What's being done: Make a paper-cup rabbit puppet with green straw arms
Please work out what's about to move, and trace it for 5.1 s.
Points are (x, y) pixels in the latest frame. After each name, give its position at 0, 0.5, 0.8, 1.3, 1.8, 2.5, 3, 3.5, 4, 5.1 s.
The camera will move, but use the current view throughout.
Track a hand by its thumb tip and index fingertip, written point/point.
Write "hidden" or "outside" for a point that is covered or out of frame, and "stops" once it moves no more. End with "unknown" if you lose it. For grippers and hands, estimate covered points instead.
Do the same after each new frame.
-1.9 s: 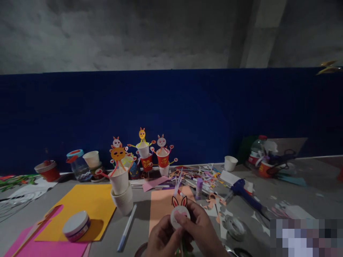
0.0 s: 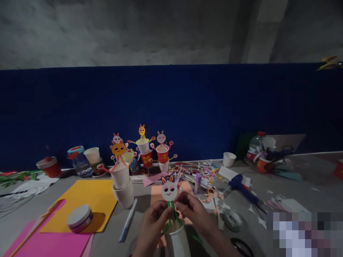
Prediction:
paper-cup rabbit puppet with green straw arms: (174, 223) (177, 212) (183, 198) (175, 200) (183, 208) (186, 212) (174, 200) (173, 199) (176, 202) (176, 214)
left hand: (175, 208)/(173, 213) (153, 195)/(160, 192) (153, 202)/(169, 193) (173, 216)/(173, 200) (180, 224)/(178, 205) (182, 229)/(184, 206) (175, 217)/(177, 198) (171, 214)/(172, 199) (173, 218)/(175, 201) (169, 191)/(168, 186)
right hand: (176, 205)/(176, 205) (179, 224)/(174, 196) (188, 204)/(184, 183) (184, 207)/(181, 188) (181, 191)/(180, 193) (179, 196)/(181, 200) (189, 201)/(191, 207) (189, 199)/(190, 206) (189, 201)/(186, 193) (181, 225)/(179, 206)

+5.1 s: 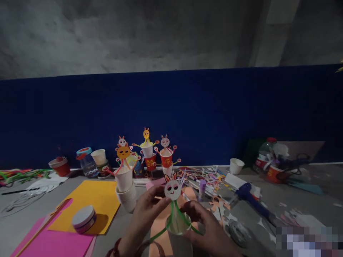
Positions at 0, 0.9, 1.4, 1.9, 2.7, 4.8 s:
paper-cup rabbit puppet with green straw arms: (177, 222) (182, 226) (182, 221) (167, 210) (177, 201) hidden
left hand: (171, 197)/(170, 192) (177, 191)/(176, 185) (177, 233)/(176, 205) (160, 209)/(158, 189) (175, 231)/(168, 223) unknown
right hand: (183, 234)/(181, 213) (187, 240)/(182, 210) (188, 227)/(184, 204) (184, 239)/(174, 206) (177, 223)/(176, 209) (214, 222)/(205, 217)

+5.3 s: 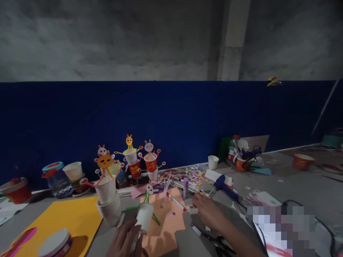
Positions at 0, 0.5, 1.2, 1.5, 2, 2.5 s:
small white paper piece: (193, 208) (193, 211) (192, 214) (178, 231) (177, 233) (173, 235)
right hand: (202, 209)/(194, 208) (201, 208)/(195, 211) (190, 210)/(192, 211) (175, 230)/(181, 230) (174, 235)/(180, 236) (222, 246)/(220, 243)

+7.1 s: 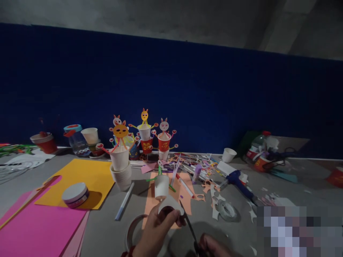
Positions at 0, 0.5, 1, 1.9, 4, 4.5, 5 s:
small white paper piece: (171, 205) (171, 205) (183, 220) (179, 201) (180, 212) stops
black-handled scissors: hidden hidden (197, 211) hidden hidden hidden (195, 234)
left hand: (182, 209)/(182, 220) (183, 210)/(182, 220) (192, 233)/(188, 232) (181, 209)/(176, 218) (182, 210)/(178, 219) (179, 209)/(176, 216) (179, 209)/(175, 218)

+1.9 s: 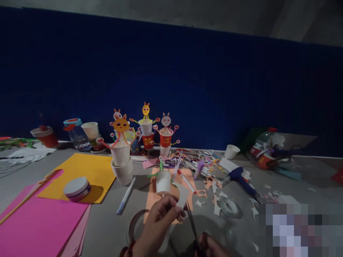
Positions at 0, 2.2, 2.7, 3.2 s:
small white paper piece: (181, 198) (182, 209) stops

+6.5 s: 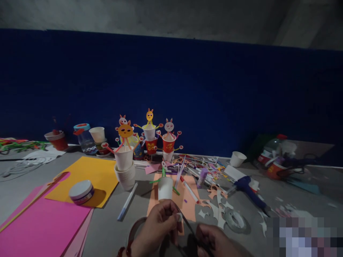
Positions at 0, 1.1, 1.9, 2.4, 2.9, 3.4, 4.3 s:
small white paper piece: (178, 217) (177, 215) (178, 211) (178, 211) (178, 211) (178, 213) (186, 220)
black-handled scissors: (194, 233) (195, 232) (193, 231) (192, 231) (192, 230) (193, 226) (199, 217)
left hand: (184, 213)/(176, 219) (181, 211)/(175, 217) (180, 208)/(174, 213) (181, 209)/(176, 214) (181, 208)/(176, 214) (185, 212)/(177, 216) (190, 218)/(182, 222)
right hand: outside/(202, 251) (194, 251)/(202, 247) unknown

